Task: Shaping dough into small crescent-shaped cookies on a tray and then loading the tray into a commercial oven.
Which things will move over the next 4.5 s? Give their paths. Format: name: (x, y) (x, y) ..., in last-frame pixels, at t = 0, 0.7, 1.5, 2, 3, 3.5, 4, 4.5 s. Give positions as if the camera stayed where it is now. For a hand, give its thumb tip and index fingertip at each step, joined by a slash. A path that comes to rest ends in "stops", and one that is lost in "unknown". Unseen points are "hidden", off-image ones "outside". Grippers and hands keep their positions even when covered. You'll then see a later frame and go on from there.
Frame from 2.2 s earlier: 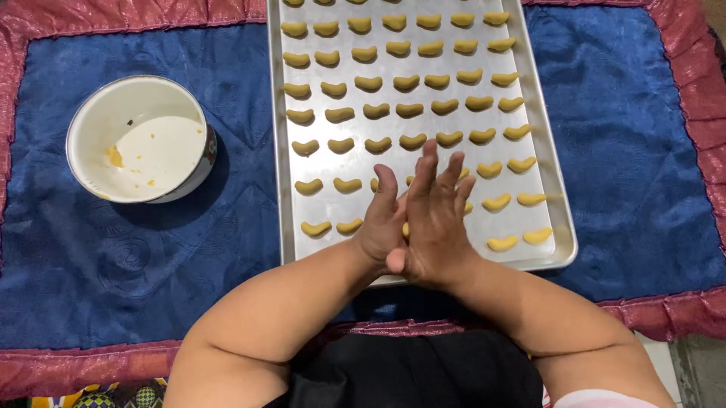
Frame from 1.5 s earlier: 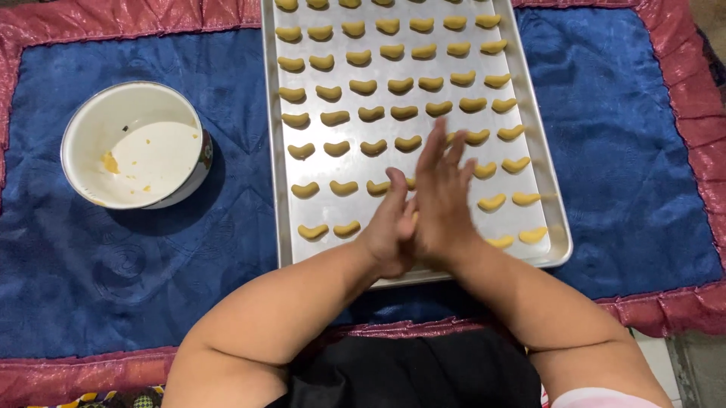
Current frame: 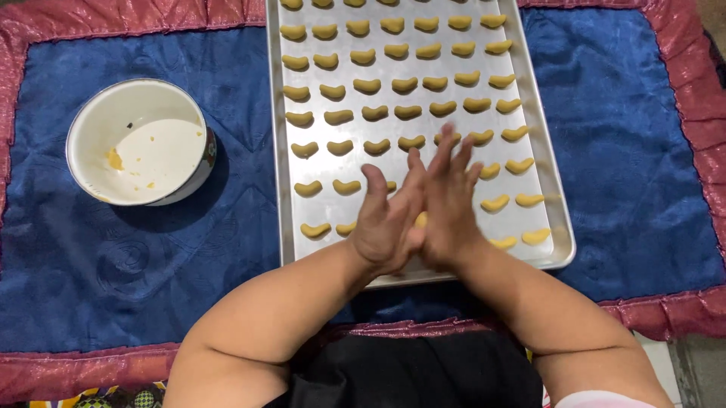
small yellow dough piece: (421, 219) (416, 226) (410, 234) (408, 232) (406, 227) (416, 222) (425, 232) hidden
left hand: (362, 173)/(427, 159) (376, 179)/(426, 148) (371, 178)/(426, 150) (373, 178)/(432, 151) (376, 160)/(449, 154) (358, 161)/(435, 155) (442, 210)/(405, 157) (429, 186)/(414, 165)
right hand: (405, 253)/(443, 141) (389, 306)/(419, 178) (396, 279)/(430, 165) (423, 223)/(463, 121) (389, 271)/(426, 157) (418, 248)/(432, 210) (425, 234)/(421, 229) (423, 236)/(419, 228)

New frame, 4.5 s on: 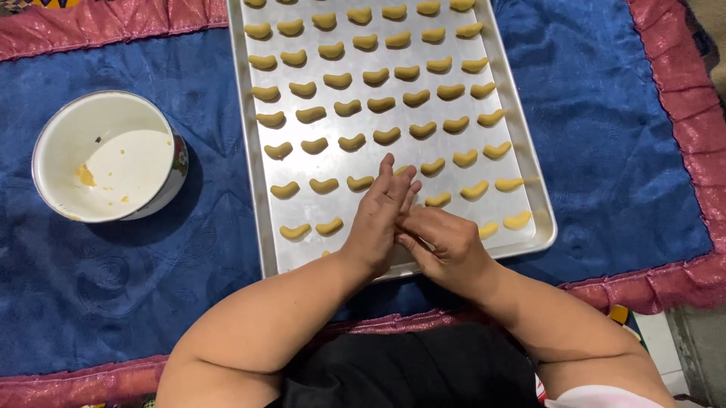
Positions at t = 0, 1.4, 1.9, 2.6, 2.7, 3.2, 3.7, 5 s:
small yellow dough piece: (421, 253) (421, 253) (421, 253) (421, 253) (421, 253) (412, 249) (392, 217) hidden
left hand: (399, 179)/(388, 158) (419, 177)/(409, 151) (422, 234)/(426, 218) (425, 250)/(428, 233) (419, 226)/(426, 211) (392, 157)/(401, 155) (356, 145)/(425, 163) (344, 148)/(409, 155)
right hand: (397, 230)/(393, 222) (459, 248)/(460, 241) (459, 250)/(457, 238) (461, 244)/(460, 239) (458, 245)/(457, 234) (412, 256)/(415, 246) (393, 207)/(380, 130) (351, 281)/(380, 170)

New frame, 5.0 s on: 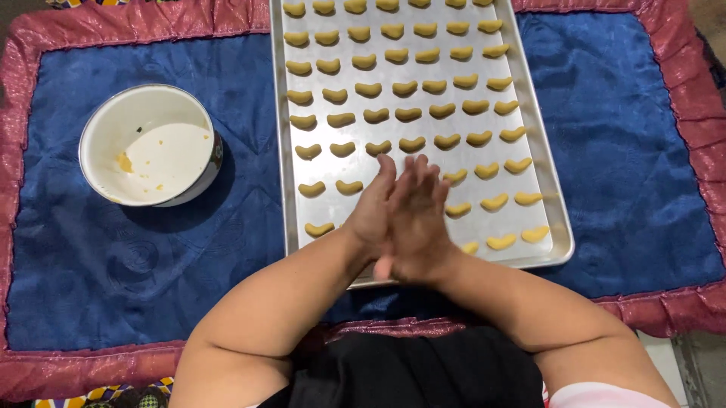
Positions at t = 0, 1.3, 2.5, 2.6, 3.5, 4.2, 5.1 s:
left hand: (374, 153)/(436, 163) (400, 151)/(462, 150) (391, 157)/(452, 159) (382, 160)/(439, 165) (334, 174)/(443, 160) (371, 157)/(432, 159) (364, 149)/(448, 149)
right hand: (372, 282)/(408, 176) (391, 187)/(447, 135) (383, 260)/(441, 147) (370, 300)/(403, 190) (384, 253)/(427, 157) (373, 298)/(410, 184) (410, 218)/(451, 129)

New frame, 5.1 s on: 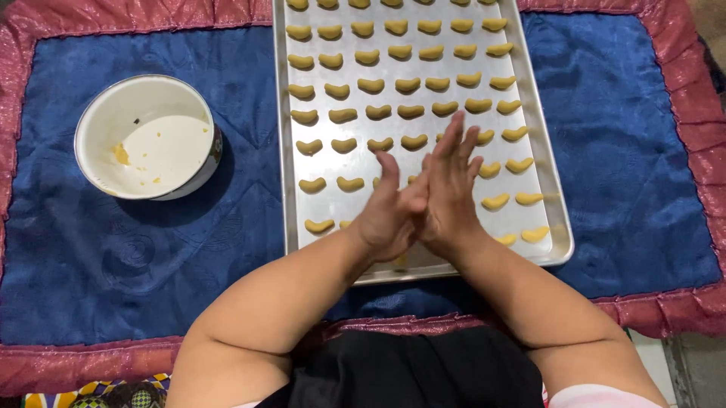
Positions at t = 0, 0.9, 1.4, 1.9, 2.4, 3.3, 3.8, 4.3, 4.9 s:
left hand: (370, 142)/(454, 145) (391, 144)/(450, 150) (376, 156)/(430, 157) (360, 149)/(450, 129) (378, 153)/(440, 148) (374, 161)/(442, 161) (365, 158)/(436, 158) (392, 144)/(456, 129) (379, 154)/(437, 144)
right hand: (414, 213)/(457, 125) (385, 249)/(442, 140) (374, 292)/(407, 180) (398, 254)/(435, 144) (410, 221)/(459, 123) (377, 279)/(418, 159) (380, 289)/(416, 175) (416, 232)/(451, 131) (379, 298)/(416, 163)

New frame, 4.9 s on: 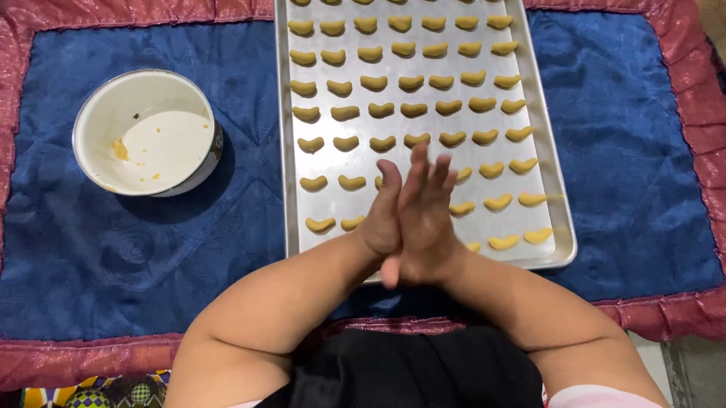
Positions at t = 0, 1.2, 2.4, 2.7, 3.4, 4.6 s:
small yellow dough piece: hidden (404, 231) (412, 209) (410, 210) (407, 212) (430, 255)
left hand: (382, 155)/(440, 145) (372, 157)/(464, 126) (358, 150)/(430, 149) (361, 154)/(418, 144) (392, 155)/(412, 154) (391, 129)/(391, 129)
right hand: (379, 300)/(419, 164) (388, 289)/(431, 170) (415, 226)/(435, 173) (406, 215)/(410, 198) (411, 215)/(409, 204) (436, 253)/(438, 250)

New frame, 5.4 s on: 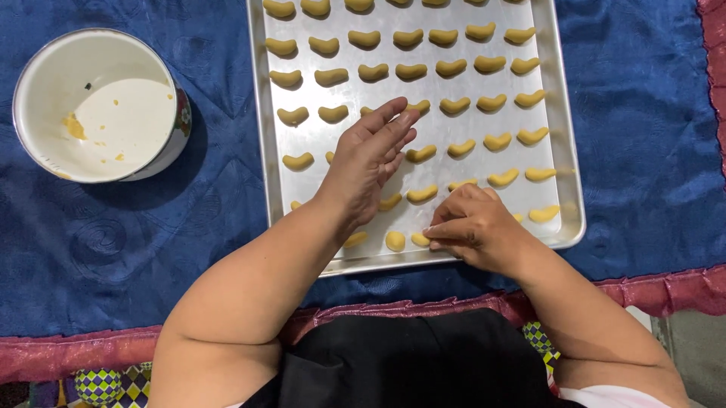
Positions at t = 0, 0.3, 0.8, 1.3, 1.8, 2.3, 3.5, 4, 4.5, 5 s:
small yellow dough piece: (395, 240) (395, 240) (395, 240) (394, 240) (393, 240) (392, 240) hidden hidden hidden (408, 190)
left hand: (410, 113)/(401, 101) (414, 116)/(404, 103) (413, 113)/(405, 100) (345, 86)/(364, 74) (302, 106)/(320, 97) (359, 127)/(372, 119) (334, 126)/(445, 125) (349, 290)/(404, 135) (326, 133)/(423, 128) (341, 130)/(440, 123)
right hand: (427, 242)/(431, 237) (423, 244)/(425, 242) (432, 244)/(433, 234) (374, 248)/(367, 235) (349, 247)/(350, 238) (394, 249)/(391, 245) (389, 197)/(432, 84) (361, 249)/(408, 121) (351, 283)/(389, 158) (387, 214)/(455, 89)

